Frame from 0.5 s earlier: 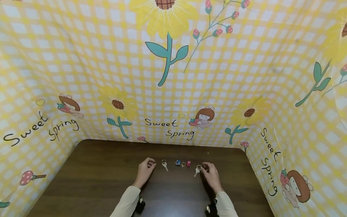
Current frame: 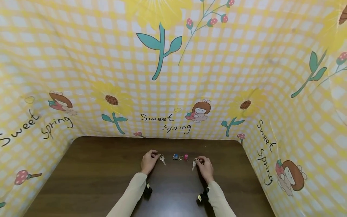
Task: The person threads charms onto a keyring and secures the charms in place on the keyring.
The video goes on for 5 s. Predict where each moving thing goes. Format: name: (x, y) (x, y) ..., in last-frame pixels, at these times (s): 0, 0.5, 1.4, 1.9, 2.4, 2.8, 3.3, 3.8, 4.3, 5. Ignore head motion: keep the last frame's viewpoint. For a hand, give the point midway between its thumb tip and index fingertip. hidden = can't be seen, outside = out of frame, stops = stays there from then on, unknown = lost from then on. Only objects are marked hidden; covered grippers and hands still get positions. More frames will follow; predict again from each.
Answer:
silver key on a ring: (162, 159) (162, 160) (163, 159) (164, 161) (163, 163) (164, 165) (168, 166) (172, 166) (174, 166) (178, 165)
silver key on a ring: (195, 163) (193, 165) (196, 168) (195, 168) (193, 168) (189, 168) (186, 167) (183, 166) stops
left hand: (153, 153) (155, 153) (155, 155) (155, 156) (156, 158) (159, 161) (163, 160) (167, 160) (169, 161) (170, 162)
right hand: (191, 159) (190, 159) (192, 161) (191, 161) (188, 162) (185, 163) (182, 162) (179, 160) (178, 159) (177, 159)

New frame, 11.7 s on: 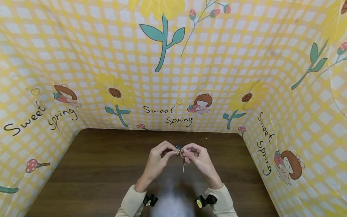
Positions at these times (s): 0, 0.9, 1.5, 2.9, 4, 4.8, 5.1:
silver key on a ring: (179, 153) (181, 156) (177, 156) (179, 158) (178, 159) (179, 160) (180, 160)

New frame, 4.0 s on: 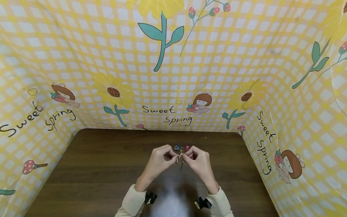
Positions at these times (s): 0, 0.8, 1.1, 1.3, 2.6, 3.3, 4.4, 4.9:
silver key on a ring: (177, 159) (179, 160) (180, 160) (179, 160) (178, 160) (180, 160) (190, 163) (197, 165)
silver key on a ring: (182, 162) (183, 162) (183, 163) (182, 163) (183, 163) (184, 162) (191, 161) (198, 164)
left hand: (170, 156) (171, 156) (172, 157) (172, 157) (171, 157) (172, 157) (169, 163) (165, 163)
right hand: (178, 155) (179, 155) (176, 156) (176, 157) (179, 155) (180, 153) (186, 156) (194, 160)

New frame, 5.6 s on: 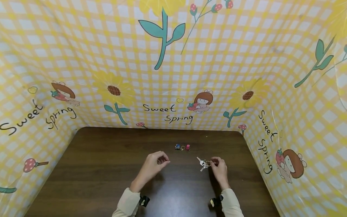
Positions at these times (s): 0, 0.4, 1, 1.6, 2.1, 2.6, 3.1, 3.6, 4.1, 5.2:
blue charm on a keyring: (178, 146) (178, 146) (178, 146) (182, 148) (181, 148) (181, 148) (181, 148) (179, 152) (179, 152) (184, 153)
pink charm on a ring: (188, 147) (188, 147) (188, 147) (188, 147) (188, 147) (188, 146) (187, 148) (188, 151) (189, 153) (188, 157)
left hand: (164, 161) (165, 159) (172, 150) (177, 148) (180, 148) (178, 148) (177, 146) (174, 144) (175, 143) (177, 145)
right hand: (205, 159) (198, 153) (186, 149) (183, 149) (183, 149) (183, 148) stops

